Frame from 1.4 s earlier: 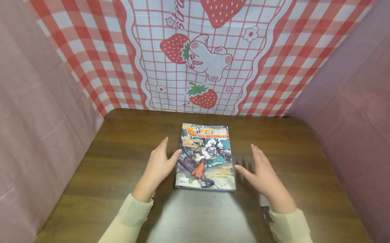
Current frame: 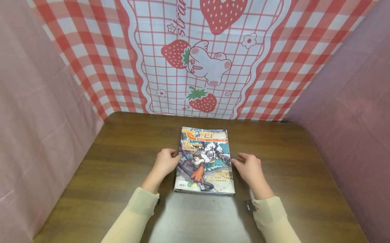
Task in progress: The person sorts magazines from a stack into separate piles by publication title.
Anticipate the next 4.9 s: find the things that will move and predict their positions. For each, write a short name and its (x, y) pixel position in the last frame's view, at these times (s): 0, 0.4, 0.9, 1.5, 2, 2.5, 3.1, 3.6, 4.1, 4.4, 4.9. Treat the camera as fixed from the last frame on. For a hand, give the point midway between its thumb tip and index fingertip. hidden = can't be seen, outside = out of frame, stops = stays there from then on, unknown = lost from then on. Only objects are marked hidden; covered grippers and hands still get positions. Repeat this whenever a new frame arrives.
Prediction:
comic magazine with orange title: (205, 160) (205, 160) (205, 160) (206, 160) (207, 160) (208, 160) (216, 158) (228, 156) (240, 155) (248, 155) (261, 154)
left hand: (182, 153) (184, 157) (185, 161) (185, 164) (187, 159) (189, 158) (195, 153) (206, 150) (219, 148) (226, 148) (239, 146)
right hand: (239, 156) (234, 159) (232, 162) (232, 163) (233, 163) (235, 163) (243, 159) (254, 158) (267, 158) (274, 157) (288, 158)

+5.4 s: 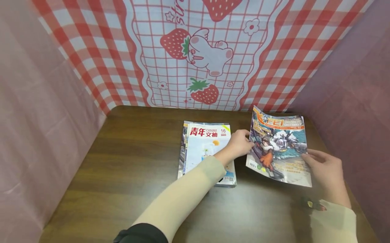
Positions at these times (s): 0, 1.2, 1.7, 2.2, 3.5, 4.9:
comic magazine with orange title: (278, 147) (290, 151) (288, 153) (286, 155) stops
right hand: (307, 152) (317, 155) (316, 158) (315, 161) (291, 145) (245, 157)

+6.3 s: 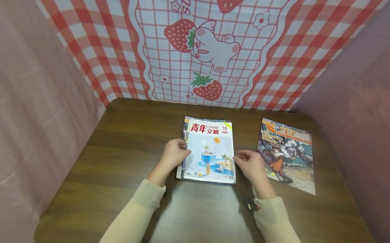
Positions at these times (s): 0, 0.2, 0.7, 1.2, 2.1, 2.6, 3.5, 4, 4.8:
white magazine with red title and popsicle picture: (209, 150) (209, 150) (210, 150) (211, 150) (214, 151) (214, 151) (213, 150) (209, 146) (192, 139)
left hand: (192, 147) (192, 147) (193, 147) (192, 144) (197, 148) (196, 149) (196, 148) (191, 144) (174, 140)
right hand: (239, 154) (238, 155) (237, 156) (236, 156) (237, 154) (238, 154) (237, 154) (235, 150) (219, 142)

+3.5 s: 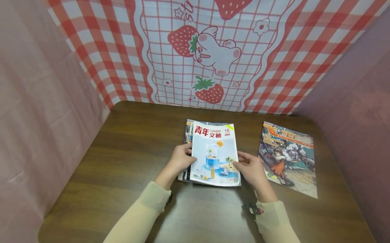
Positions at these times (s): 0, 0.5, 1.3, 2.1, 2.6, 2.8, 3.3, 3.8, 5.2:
white magazine with red title and popsicle picture: (215, 153) (210, 148) (193, 141) (170, 134) (156, 132) (152, 132) (144, 131) (139, 130) (135, 128)
left hand: (198, 151) (193, 146) (176, 142) (155, 136) (141, 133) (137, 132) (130, 132) (125, 131) (121, 129)
right hand: (238, 156) (236, 152) (220, 144) (197, 135) (182, 133) (177, 133) (169, 133) (163, 132) (158, 130)

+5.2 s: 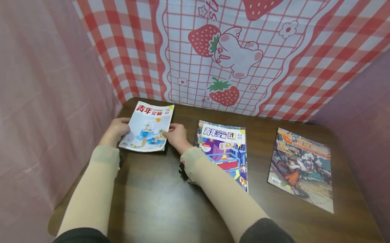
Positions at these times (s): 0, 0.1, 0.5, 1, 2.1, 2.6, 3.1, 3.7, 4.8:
left hand: (133, 125) (133, 126) (134, 127) (133, 127) (152, 122) (168, 127) (175, 132) (183, 138) (196, 131)
right hand: (170, 129) (170, 130) (171, 132) (171, 133) (181, 127) (195, 129) (217, 137) (238, 151) (248, 165)

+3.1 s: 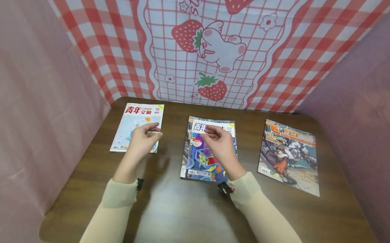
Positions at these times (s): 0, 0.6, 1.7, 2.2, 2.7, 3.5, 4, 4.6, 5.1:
left hand: (164, 129) (173, 134) (186, 126) (193, 122) (194, 122) (197, 122) stops
right hand: (207, 131) (227, 143) (238, 157) (240, 167) (239, 173) (236, 178) stops

